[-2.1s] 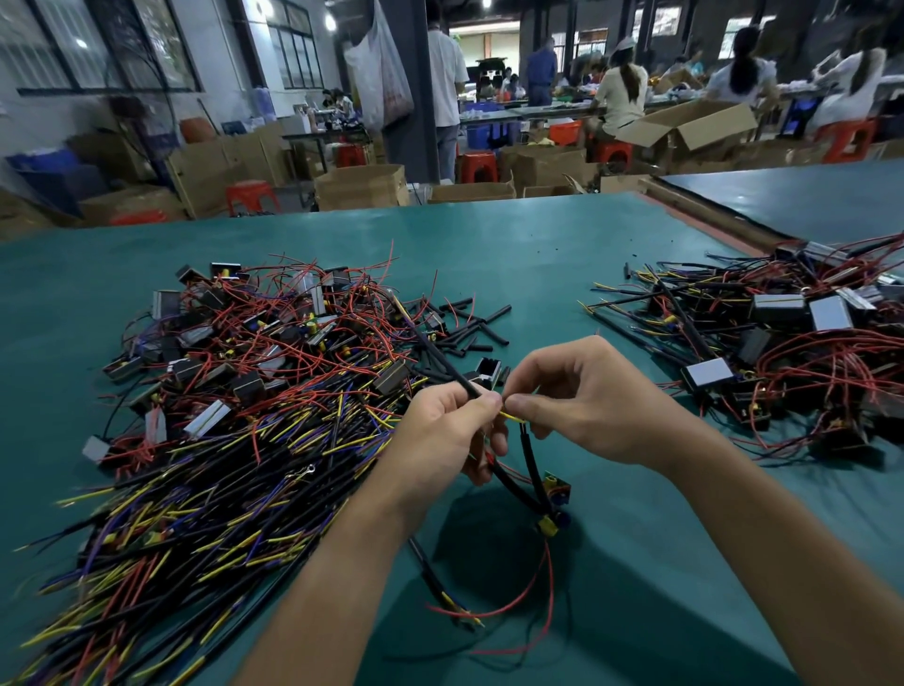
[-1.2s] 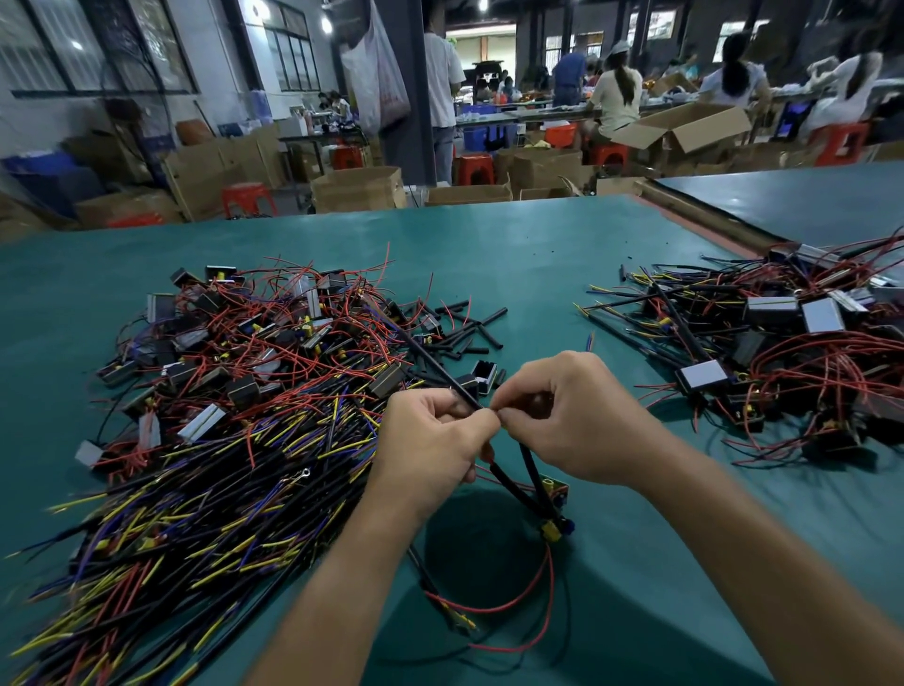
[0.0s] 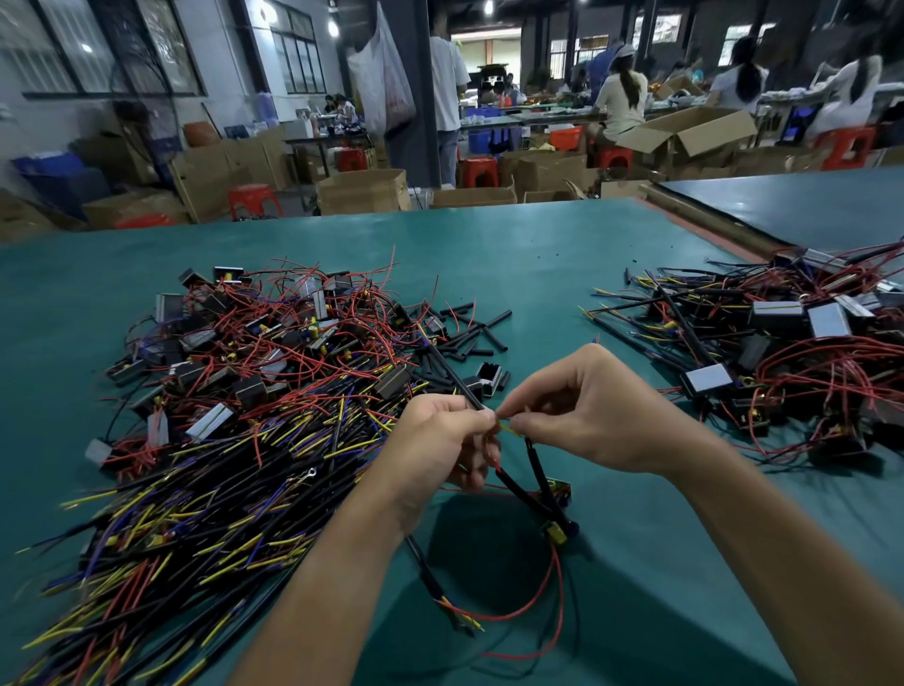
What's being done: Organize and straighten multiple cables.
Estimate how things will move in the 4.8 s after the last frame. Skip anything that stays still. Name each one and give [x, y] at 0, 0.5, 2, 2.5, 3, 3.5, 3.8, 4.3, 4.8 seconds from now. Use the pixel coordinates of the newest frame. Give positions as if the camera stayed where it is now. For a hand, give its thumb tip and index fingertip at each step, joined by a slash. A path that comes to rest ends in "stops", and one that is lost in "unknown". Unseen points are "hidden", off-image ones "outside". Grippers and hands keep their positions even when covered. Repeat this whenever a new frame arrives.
wire harness with black sleeves and small circuit board: [545, 498] [548, 500] [538, 495] [546, 497] [547, 500] [549, 498] [548, 497] [558, 500] [569, 499]
left hand: [491, 413]/[489, 441] [494, 418]/[496, 437] [509, 421]/[499, 427] [511, 408]/[507, 418] [498, 417]/[513, 424] [509, 420]/[511, 443] [506, 422]/[509, 440] [509, 443]/[506, 467] [526, 456]/[511, 469]
right hand: [509, 419]/[499, 423] [514, 420]/[500, 429] [512, 409]/[523, 431] [511, 417]/[526, 438] [513, 416]/[527, 440] [513, 414]/[524, 429] [511, 421]/[513, 427] [519, 433]/[523, 447] [532, 451]/[535, 460]

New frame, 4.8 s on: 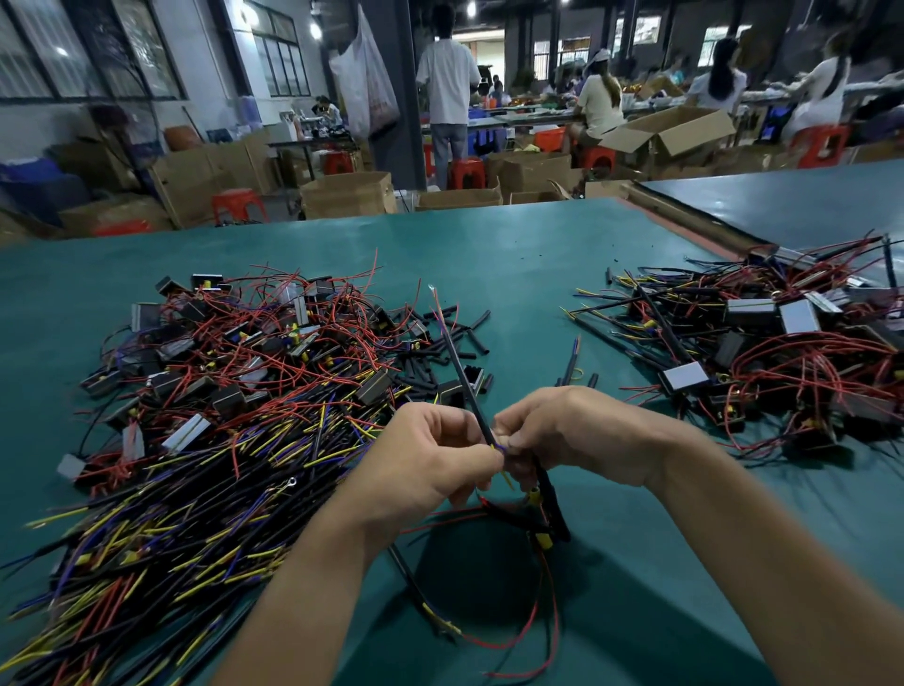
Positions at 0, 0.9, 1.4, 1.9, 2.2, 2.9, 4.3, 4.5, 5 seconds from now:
wire harness with black sleeves and small circuit board: [545, 502] [546, 496] [542, 491] [523, 500] [510, 499] [505, 488] [527, 475] stops
left hand: [502, 460]/[487, 474] [516, 443]/[505, 437] [492, 409]/[485, 422] [486, 410]/[484, 420] [478, 400]/[486, 424] [461, 385]/[463, 397] [460, 386]/[470, 386] [462, 390]/[471, 395] [466, 389]/[469, 395]
right hand: [509, 455]/[511, 464] [503, 438]/[516, 445] [486, 419]/[495, 434] [487, 430]/[494, 438] [479, 417]/[486, 433] [486, 445]/[487, 460] [473, 417]/[488, 430] [471, 419]/[488, 436] [466, 418]/[480, 433]

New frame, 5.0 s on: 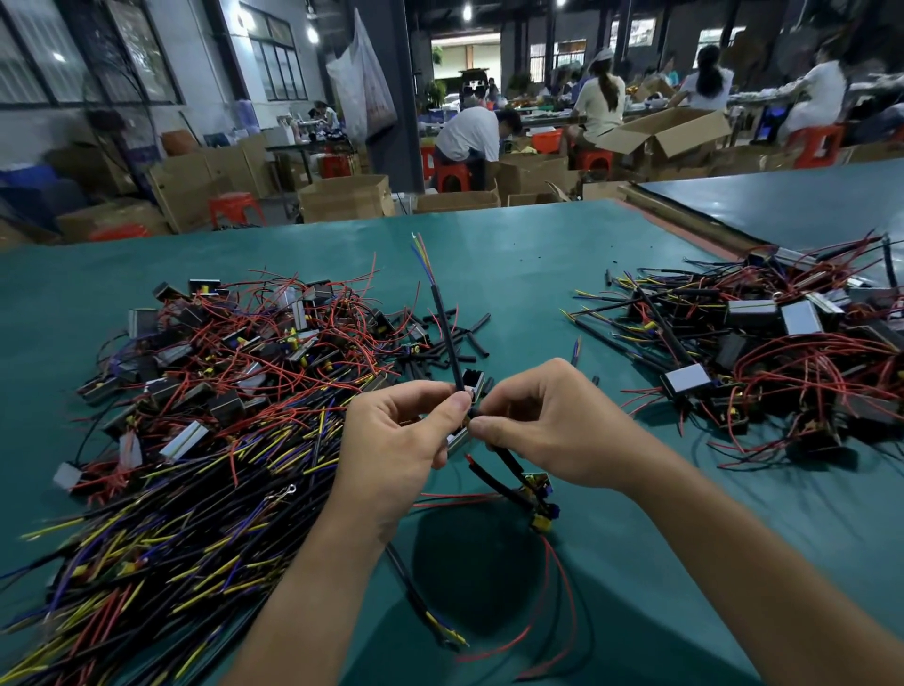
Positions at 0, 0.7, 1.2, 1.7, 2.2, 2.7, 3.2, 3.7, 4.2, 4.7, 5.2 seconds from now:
wire harness with black sleeves and small circuit board: [525, 482] [533, 477] [525, 487] [521, 485] [547, 468] [517, 461] [514, 460] [513, 463] stops
left hand: [467, 393]/[470, 400] [461, 390]/[470, 396] [460, 389]/[477, 403] [459, 392]/[478, 397] [513, 446]/[513, 458] [494, 416]/[508, 403] [513, 429]/[533, 422] [522, 433]/[523, 436] [516, 427]/[518, 428] [509, 427]/[516, 419] [510, 426]/[512, 428]
right hand: [467, 423]/[481, 438] [472, 410]/[482, 426] [475, 413]/[474, 427] [465, 407]/[465, 424] [504, 366]/[510, 388] [508, 368]/[522, 373] [499, 386]/[511, 384] [496, 388]/[508, 389] [495, 391]/[510, 391] [500, 395]/[515, 400] [502, 396]/[511, 419]

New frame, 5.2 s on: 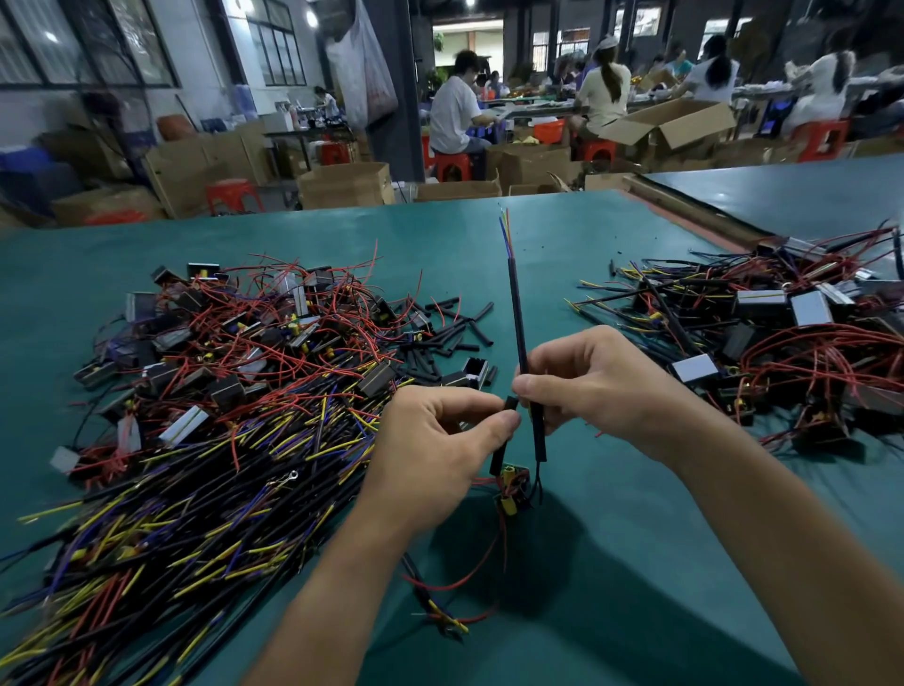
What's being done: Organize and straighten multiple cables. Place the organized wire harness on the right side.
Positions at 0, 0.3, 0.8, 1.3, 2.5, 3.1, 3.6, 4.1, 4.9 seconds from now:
wire harness with black sleeves and small circuit board: [524, 455] [522, 459] [517, 459] [517, 460] [532, 438] [728, 370] [723, 352] stops
left hand: [517, 413]/[520, 415] [519, 418]/[526, 413] [515, 410]/[522, 409] [511, 408]/[518, 406] [445, 372]/[453, 377] [440, 418]/[464, 399] [448, 428]/[454, 413] [461, 437]/[443, 397] [465, 437]/[444, 405]
right hand: [509, 383]/[519, 406] [503, 386]/[512, 406] [513, 365]/[520, 385] [506, 378]/[499, 381] [493, 408]/[494, 438] [667, 328]/[711, 325] [498, 396]/[508, 375] [489, 403]/[462, 411] [397, 334]/[387, 343]

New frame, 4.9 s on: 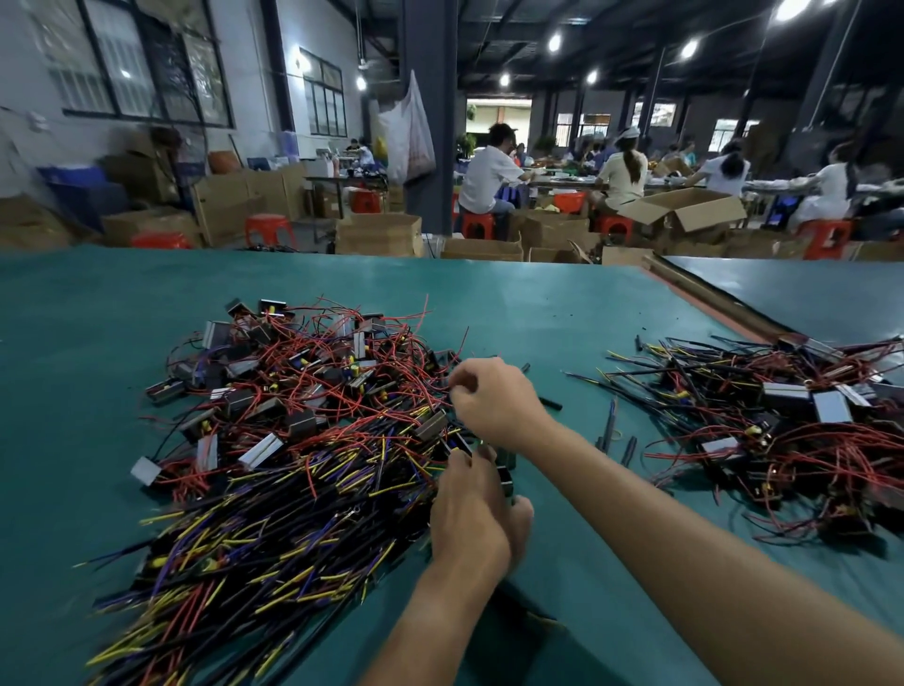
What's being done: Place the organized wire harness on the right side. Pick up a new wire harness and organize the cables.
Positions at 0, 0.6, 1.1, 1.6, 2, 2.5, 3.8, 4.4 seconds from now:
black module with red and black wires: hidden [433, 302] [533, 405] [628, 585] [621, 613] [644, 648] [609, 645] [594, 635]
left hand: [515, 490]/[494, 457] [510, 486]/[498, 463] [494, 456]/[489, 443] [452, 427]/[471, 427] [495, 420]/[515, 430] [558, 453]/[546, 435] [549, 472]/[565, 451] [559, 496]/[564, 494]
right hand: [459, 388]/[448, 394] [442, 255]/[429, 262] [523, 367]/[506, 371] [545, 509]/[544, 522] [545, 518]/[545, 526] [559, 531]/[563, 535] [545, 469]/[557, 488] [552, 462]/[563, 481]

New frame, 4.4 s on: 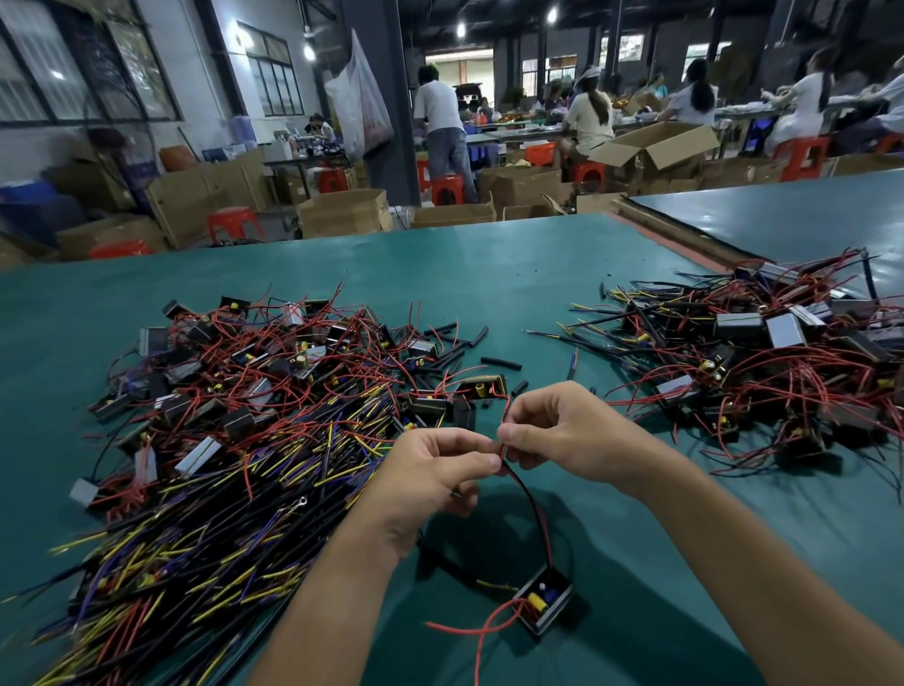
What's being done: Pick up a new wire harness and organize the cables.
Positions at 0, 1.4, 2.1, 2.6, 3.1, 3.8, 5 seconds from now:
black module with red and black wires: [541, 597] [544, 560] [536, 559] [519, 552] [513, 553] [506, 556] [512, 548]
left hand: [502, 462]/[505, 459] [503, 436]/[487, 443] [487, 430]/[495, 435] [471, 424]/[481, 428] [487, 427]/[491, 430] stops
right hand: [494, 428]/[505, 446] [493, 414]/[505, 433] [499, 453]/[497, 449] [536, 467]/[529, 465] [507, 444]/[513, 450] [498, 448]/[496, 451] [505, 433]/[519, 446]

